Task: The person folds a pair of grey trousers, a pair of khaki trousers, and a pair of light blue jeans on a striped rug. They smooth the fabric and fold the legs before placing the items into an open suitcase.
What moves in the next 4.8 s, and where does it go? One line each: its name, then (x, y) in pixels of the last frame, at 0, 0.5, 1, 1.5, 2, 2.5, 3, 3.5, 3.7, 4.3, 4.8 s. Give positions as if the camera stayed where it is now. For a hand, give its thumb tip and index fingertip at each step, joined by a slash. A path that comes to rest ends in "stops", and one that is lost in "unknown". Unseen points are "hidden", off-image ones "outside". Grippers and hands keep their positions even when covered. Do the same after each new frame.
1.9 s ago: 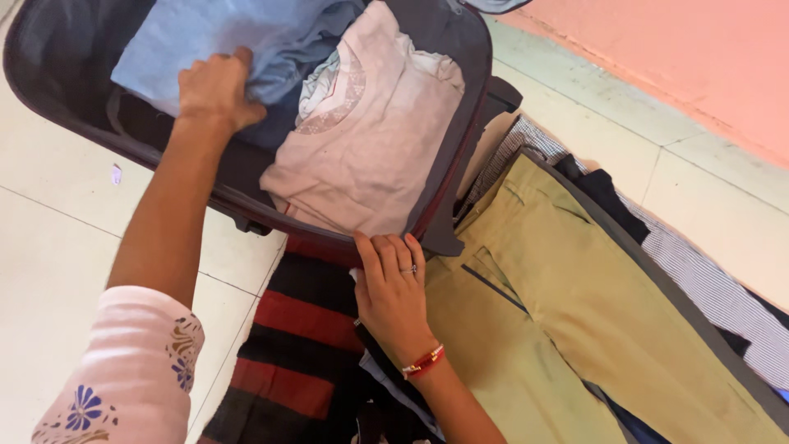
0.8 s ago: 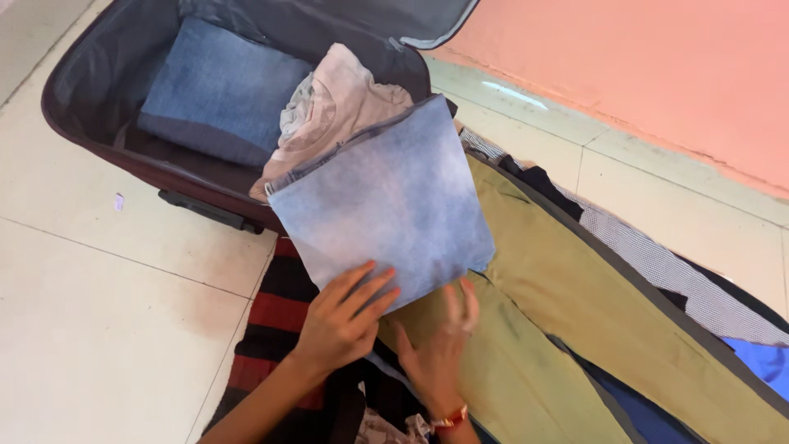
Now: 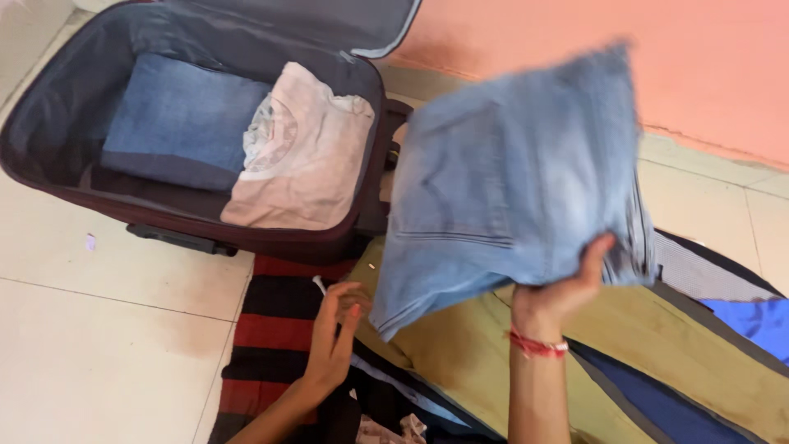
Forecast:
light blue jeans: (518, 179) (505, 274) (499, 238) (482, 255) (482, 256) (482, 259) (471, 255) (469, 256) (468, 257) (468, 251) (468, 249)
left hand: (357, 305)/(361, 286) (425, 330)/(419, 283) (418, 329)/(416, 314) (385, 384)/(405, 363) (383, 385)/(403, 362) (382, 385)/(402, 363) (381, 291)/(388, 285) (422, 288)/(423, 251) (414, 293)/(413, 258) stops
right hand: (605, 241)/(589, 210) (566, 313)/(555, 295) (436, 265)/(465, 222) (416, 290)/(431, 260) (418, 291)/(434, 258) (391, 265)/(436, 244) (473, 260)/(470, 249) (415, 287)/(442, 252) (402, 288)/(430, 250) (406, 292)/(430, 260) (406, 291)/(431, 259)

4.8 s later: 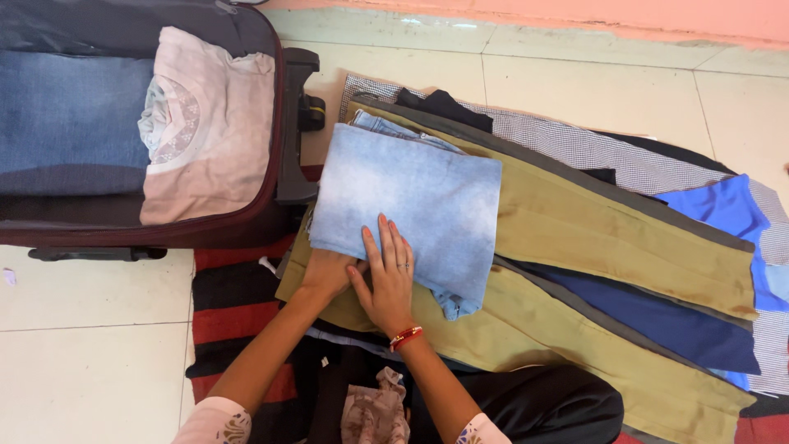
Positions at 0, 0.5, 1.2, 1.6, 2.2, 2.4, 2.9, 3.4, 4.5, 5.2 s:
left hand: (370, 260)/(359, 228) (369, 260)/(361, 228) (368, 261)/(360, 232) (367, 259)/(357, 233) (354, 250)/(350, 220) (359, 255)/(356, 223) stops

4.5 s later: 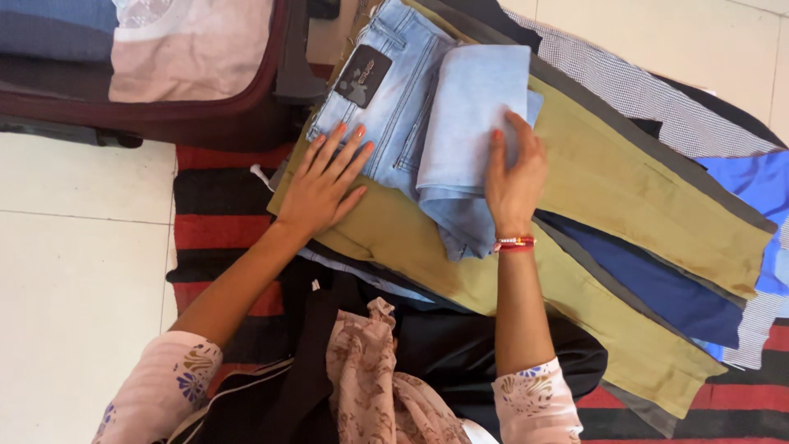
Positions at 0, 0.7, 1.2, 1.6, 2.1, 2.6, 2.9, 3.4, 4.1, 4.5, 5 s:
light blue jeans: (432, 123) (427, 120) (432, 119) (427, 121) (444, 133) (472, 148) (494, 149) (484, 158) (486, 154) stops
right hand: (494, 133)/(506, 113) (478, 174)/(512, 155) (451, 155)/(472, 119) (402, 161)/(468, 127) (523, 182)/(572, 133) (572, 221)/(581, 202) (628, 228)/(662, 201) (589, 228)/(631, 209) (546, 208)/(583, 195) (544, 208)/(575, 194) (562, 221)/(573, 184)

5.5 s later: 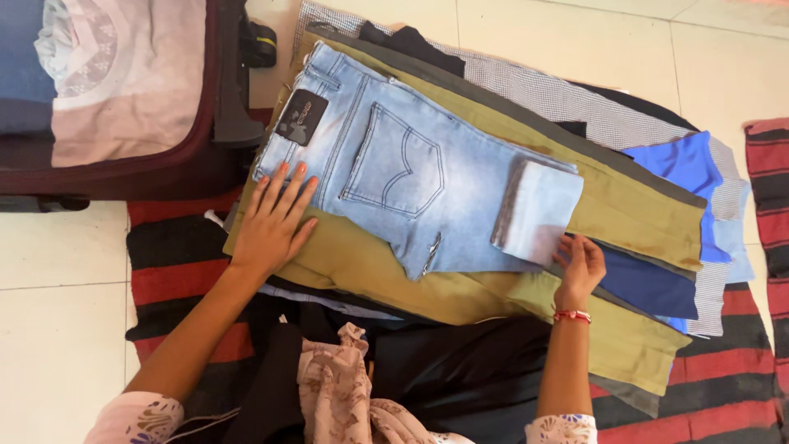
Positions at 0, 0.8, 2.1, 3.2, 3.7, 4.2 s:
light blue jeans: (428, 173) (424, 176) (447, 173) (465, 132) (443, 134) (444, 139)
left hand: (313, 219)/(311, 178) (311, 222)/(311, 181) (322, 149)/(277, 136) (314, 70)/(292, 49) (414, 194)/(429, 153) (409, 213)/(414, 172)
right hand: (573, 240)/(571, 237) (508, 221)/(569, 216) (586, 224)/(596, 224) (615, 178)/(636, 173) (493, 183)/(516, 151) (511, 188)/(507, 149)

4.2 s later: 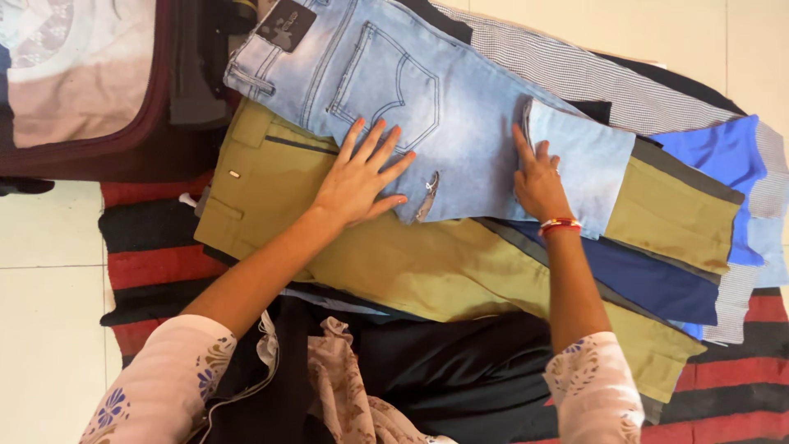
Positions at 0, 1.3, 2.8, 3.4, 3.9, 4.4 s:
light blue jeans: (450, 117) (468, 136) (455, 152) (459, 154) (460, 154) (462, 181)
left hand: (405, 200)/(413, 155) (390, 214)/(401, 166) (379, 209)/(399, 176) (377, 212)/(399, 179) (373, 213)/(399, 179) (369, 43)/(371, 36)
right hand: (523, 174)/(522, 131) (685, 249)/(709, 220) (642, 258)/(683, 220) (649, 260)/(689, 220) (648, 256)/(692, 220) (658, 251)/(692, 222)

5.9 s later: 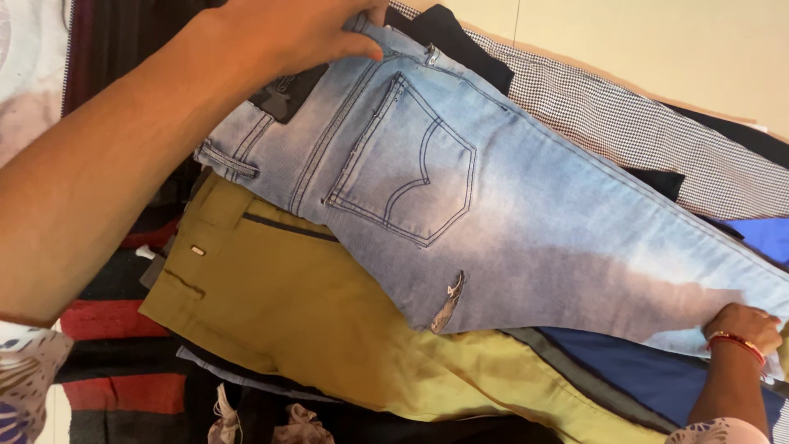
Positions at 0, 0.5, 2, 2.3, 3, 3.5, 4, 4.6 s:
light blue jeans: (493, 210) (494, 207) (515, 194) (498, 207) (457, 230) (481, 221) (449, 234) (411, 268)
left hand: (381, 59)/(365, 27) (373, 77)/(357, 48) (276, 268)/(293, 256) (264, 287)/(274, 271) (197, 298)/(204, 284) (214, 326)/(218, 316) (194, 317)/(199, 306) (194, 325)/(199, 311)
right hand: (720, 321)/(740, 317) (710, 313)/(754, 301) (597, 276)/(593, 245) (583, 325)/(581, 293) (495, 355)/(494, 339) (515, 327)/(515, 322) (450, 351)/(455, 346) (251, 265)/(238, 206)

